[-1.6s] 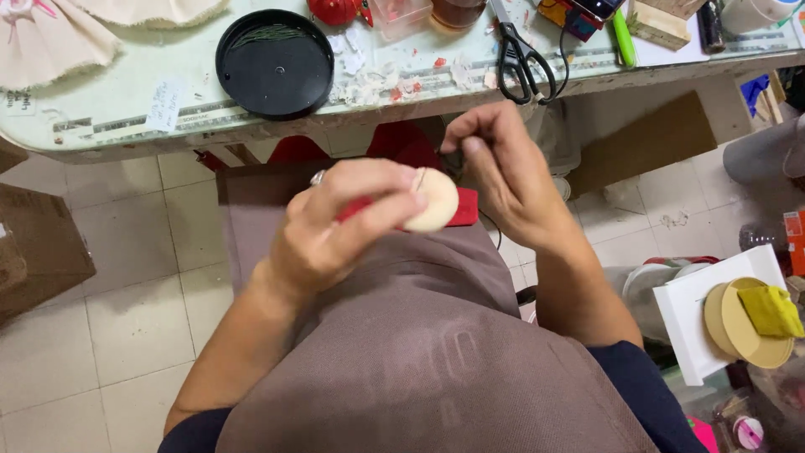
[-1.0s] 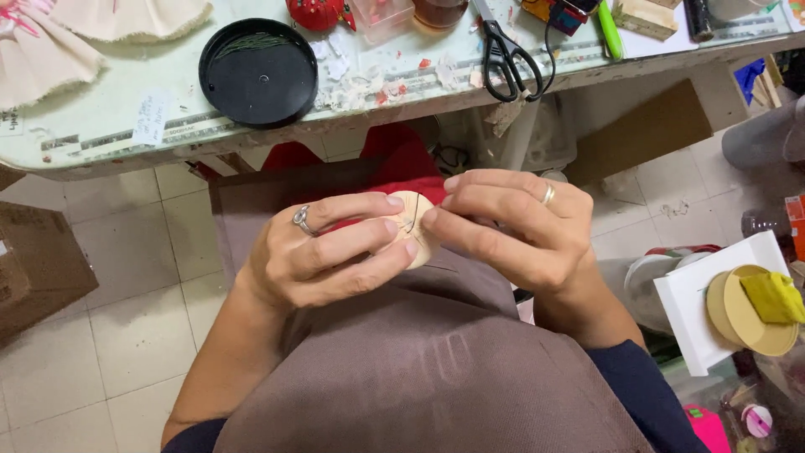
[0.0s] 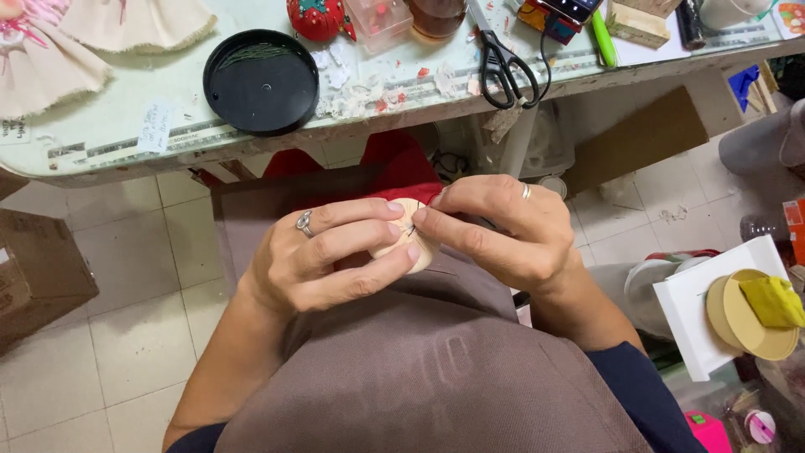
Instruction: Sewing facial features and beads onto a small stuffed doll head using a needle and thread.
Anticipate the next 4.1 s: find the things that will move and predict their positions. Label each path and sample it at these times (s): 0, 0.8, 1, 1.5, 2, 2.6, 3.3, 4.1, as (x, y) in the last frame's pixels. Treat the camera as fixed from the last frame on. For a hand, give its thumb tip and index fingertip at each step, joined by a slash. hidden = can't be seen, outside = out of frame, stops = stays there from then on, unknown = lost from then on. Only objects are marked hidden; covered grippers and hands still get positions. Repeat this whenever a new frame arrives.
needle with black thread: (418, 211) (416, 213) (416, 215) (414, 221) (413, 221) (412, 227) (406, 237) hidden
left hand: (411, 242)/(408, 253) (407, 244)/(408, 254) (403, 246)/(408, 253) (404, 248)/(406, 254) (397, 251)/(407, 260) (402, 256)/(410, 263) (390, 259)/(405, 265) (403, 254)/(409, 268)
right hand: (429, 218)/(416, 211) (435, 223)/(415, 213) (453, 219)/(417, 215) (451, 211)/(418, 218) (451, 211)/(414, 219) (444, 218)/(414, 228) (424, 216)/(412, 232) (426, 249)/(404, 237)

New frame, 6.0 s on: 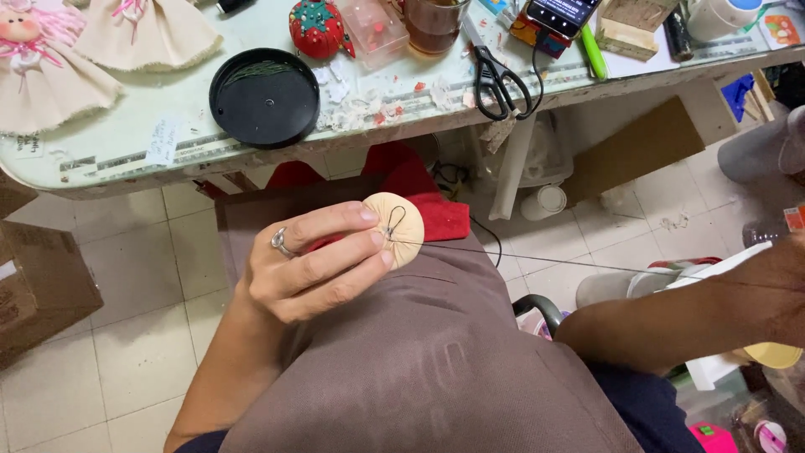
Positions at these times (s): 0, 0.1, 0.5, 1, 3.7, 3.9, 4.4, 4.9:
round cream stuffed doll head: (390, 230) (391, 230) (401, 238) (409, 239) (399, 222) (393, 198) (400, 185) (380, 194)
needle with black thread: hidden (560, 264) (427, 247) (423, 241) hidden hidden hidden hidden
left hand: (389, 241)/(389, 252) (393, 240)/(389, 251) (404, 252)/(397, 262) (410, 260)/(409, 263) (372, 228)/(385, 207) (372, 198)/(378, 165) (367, 200)/(376, 156) (382, 212)/(363, 166)

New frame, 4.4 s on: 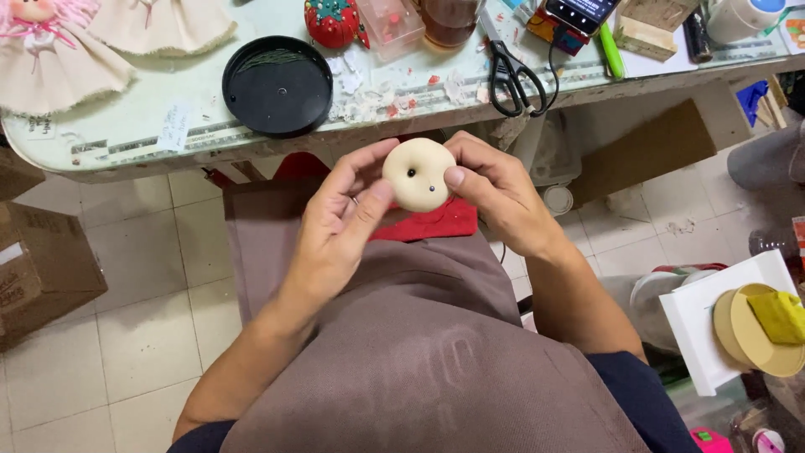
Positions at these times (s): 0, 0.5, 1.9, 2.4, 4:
round cream stuffed doll head: (419, 175) (400, 183) (392, 193) (393, 195) (391, 183)
left hand: (386, 189)/(395, 145) (400, 201)/(383, 154) (390, 199)/(377, 166) (390, 200)/(377, 167) (394, 191)/(385, 163)
right hand: (448, 171)/(436, 182) (446, 172)/(423, 119) (423, 193)/(459, 179) (426, 188)/(466, 184) (435, 194)/(410, 167)

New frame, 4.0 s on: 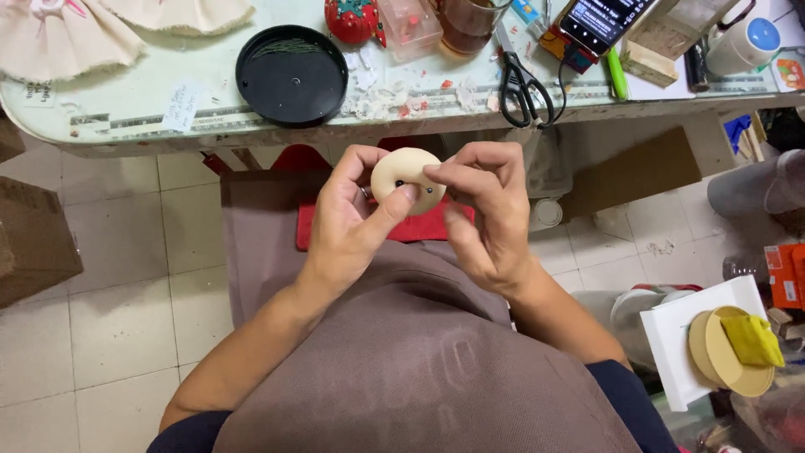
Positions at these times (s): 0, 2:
round cream stuffed doll head: (407, 181) (149, 126)
left hand: (412, 189)/(402, 161) (173, 131)/(127, 107)

